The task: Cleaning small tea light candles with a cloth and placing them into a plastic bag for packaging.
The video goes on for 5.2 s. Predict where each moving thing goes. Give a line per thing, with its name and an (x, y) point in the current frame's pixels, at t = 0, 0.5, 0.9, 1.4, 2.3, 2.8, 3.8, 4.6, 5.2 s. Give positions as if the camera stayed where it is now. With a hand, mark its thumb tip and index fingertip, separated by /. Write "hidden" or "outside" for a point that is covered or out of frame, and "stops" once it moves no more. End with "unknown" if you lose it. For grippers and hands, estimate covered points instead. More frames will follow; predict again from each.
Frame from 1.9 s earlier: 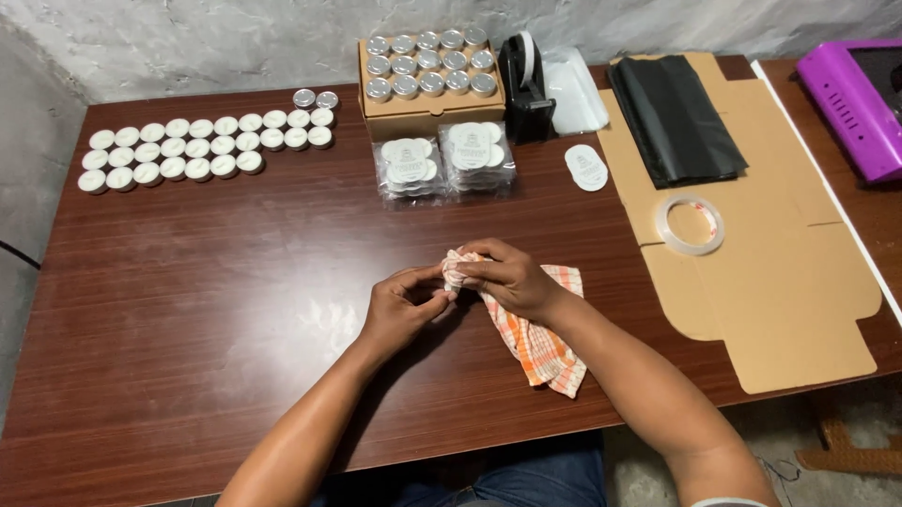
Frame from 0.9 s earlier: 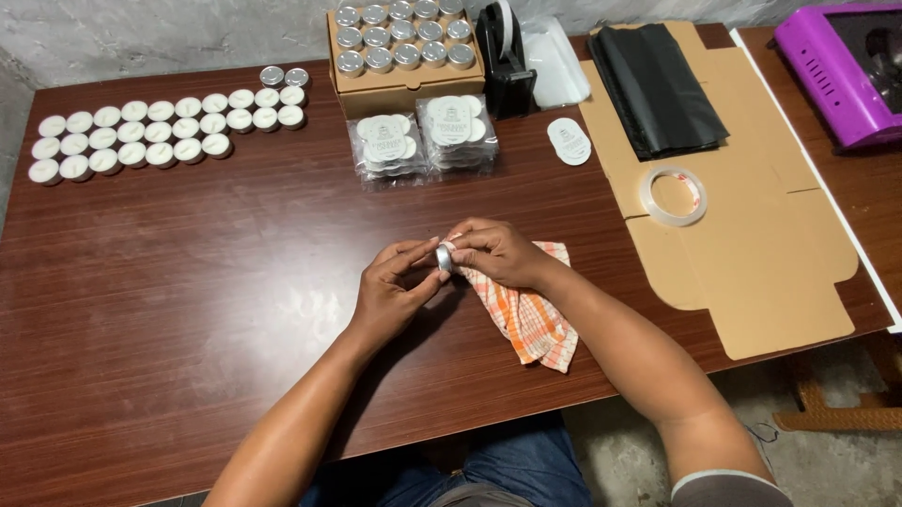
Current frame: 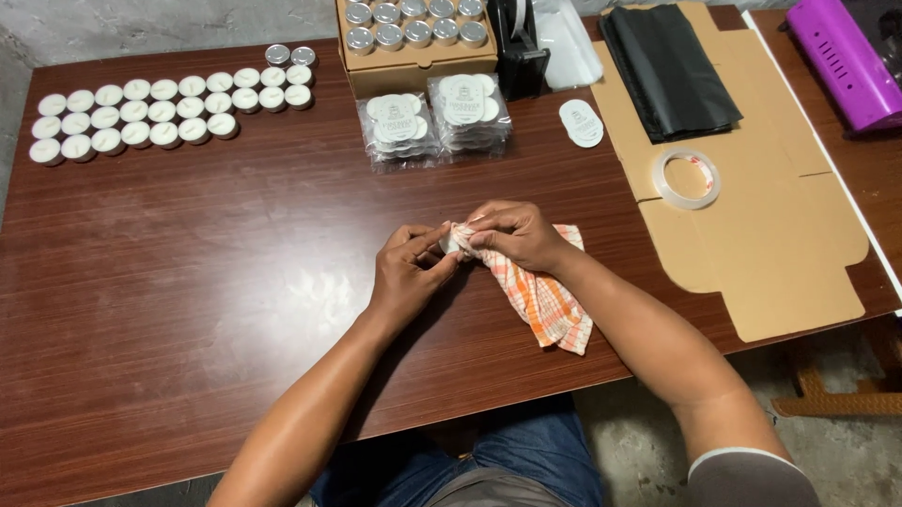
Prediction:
white tea light candle in metal cup: (448, 241) (452, 248) (457, 249) (461, 252) (453, 241) (445, 229) (451, 236) (457, 252) (464, 259)
left hand: (455, 255)/(445, 221) (452, 258)/(444, 223) (458, 267)/(439, 218) (458, 267)/(453, 231) (455, 259)/(446, 223) (448, 246)/(437, 217) (454, 253)/(441, 217) (459, 268)/(446, 220) (463, 275)/(459, 230)

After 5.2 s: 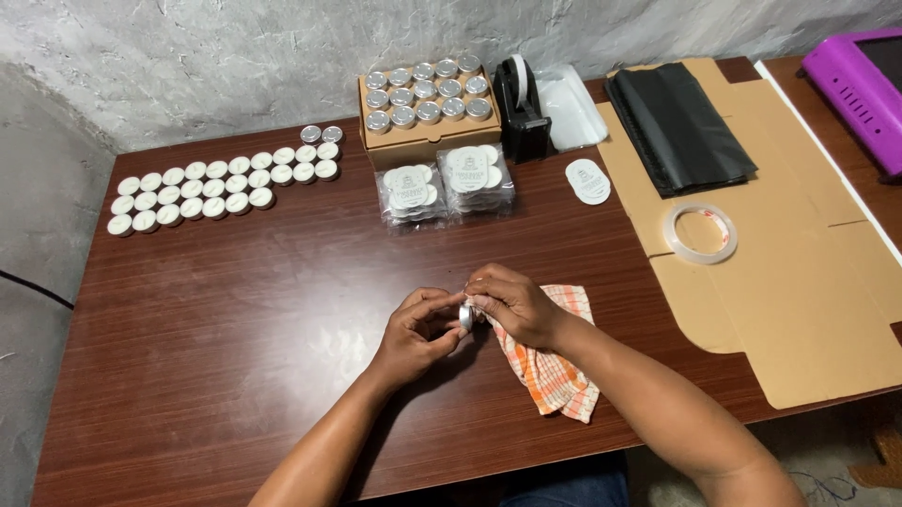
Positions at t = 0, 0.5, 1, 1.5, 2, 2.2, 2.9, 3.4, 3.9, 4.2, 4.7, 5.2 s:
white tea light candle in metal cup: (465, 318) (460, 310) (450, 296) (451, 296) (449, 297) (451, 296) (458, 307) (463, 314) (463, 314) (462, 312) (459, 305) (454, 299)
left hand: (465, 333)/(460, 291) (458, 326)/(453, 294) (453, 312)/(443, 283) (453, 314)/(437, 292) (455, 313)/(439, 291) (456, 312)/(442, 287) (465, 325)/(452, 288) (466, 332)/(452, 286) (463, 330)/(458, 294) (462, 332)/(459, 297) (459, 326)/(454, 289) (456, 320)/(444, 285)
right hand: (474, 297)/(462, 297) (476, 297)/(462, 293) (474, 310)/(465, 292) (470, 314)/(471, 302) (472, 314)/(469, 306) (474, 313)/(467, 306) (472, 311)/(466, 306) (477, 307)/(464, 300) (475, 318)/(463, 296) (477, 322)/(465, 298) (477, 319)/(466, 299) (476, 315)/(472, 299)

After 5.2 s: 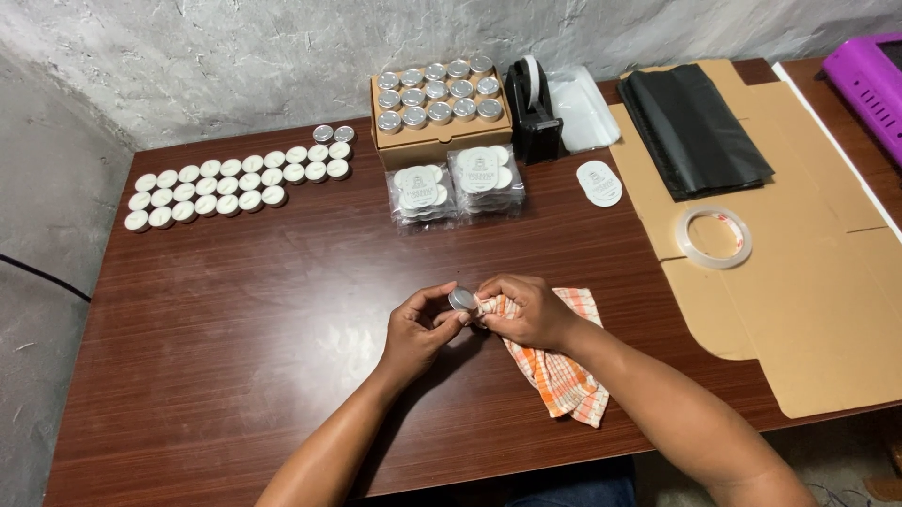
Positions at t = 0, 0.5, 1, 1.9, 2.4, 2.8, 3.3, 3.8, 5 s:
white tea light candle in metal cup: (462, 300) (456, 295) (463, 300) (469, 317) (470, 313) (468, 311) stops
left hand: (463, 321)/(452, 286) (463, 316)/(449, 287) (464, 318)/(454, 281) (468, 330)/(468, 293) (466, 328)/(467, 290) (466, 324)/(470, 290) (460, 318)/(463, 287) stops

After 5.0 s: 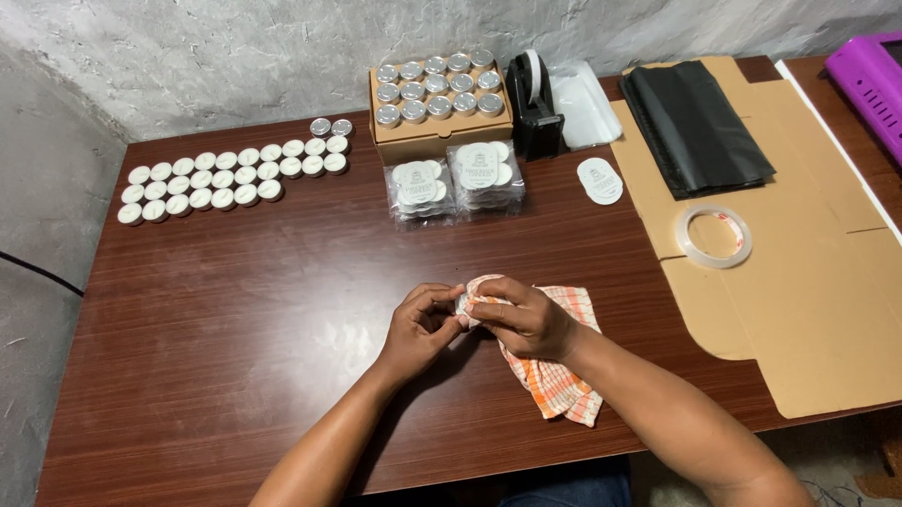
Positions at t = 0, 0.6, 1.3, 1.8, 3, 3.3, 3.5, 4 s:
right hand: (478, 317)/(469, 312) (481, 310)/(470, 300) (482, 297)/(469, 293) (483, 305)/(468, 296) (478, 320)/(480, 308) (481, 318)/(475, 315) (478, 317)/(471, 313) (480, 310)/(470, 302)

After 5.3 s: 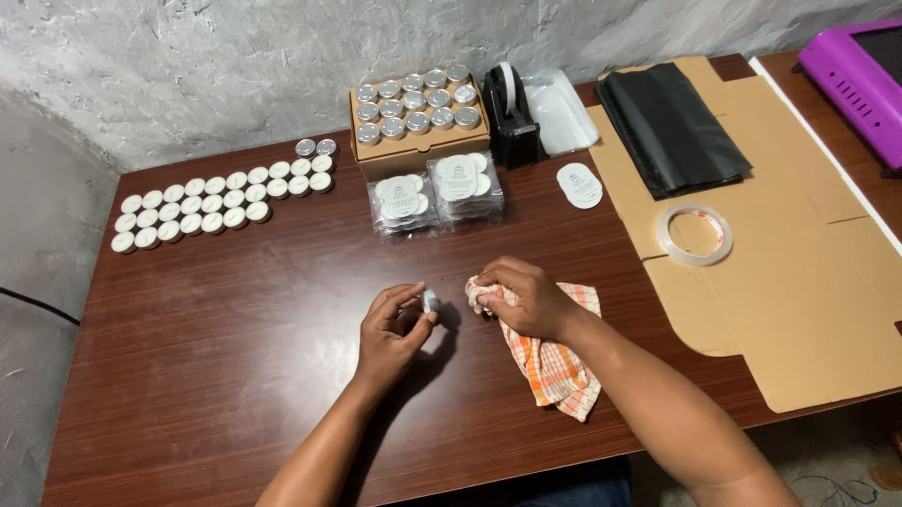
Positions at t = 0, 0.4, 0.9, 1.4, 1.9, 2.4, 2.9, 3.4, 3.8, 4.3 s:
white tea light candle in metal cup: (430, 301) (412, 287) (417, 279) (430, 250) stops
left hand: (432, 314)/(423, 283) (416, 302)/(391, 265) (420, 293)/(398, 254) (434, 262)/(414, 225) (434, 266)/(419, 230) (419, 308)/(411, 279) (416, 317)/(416, 308) (406, 314)/(405, 306) (373, 300)/(369, 290) (298, 244)/(282, 232)

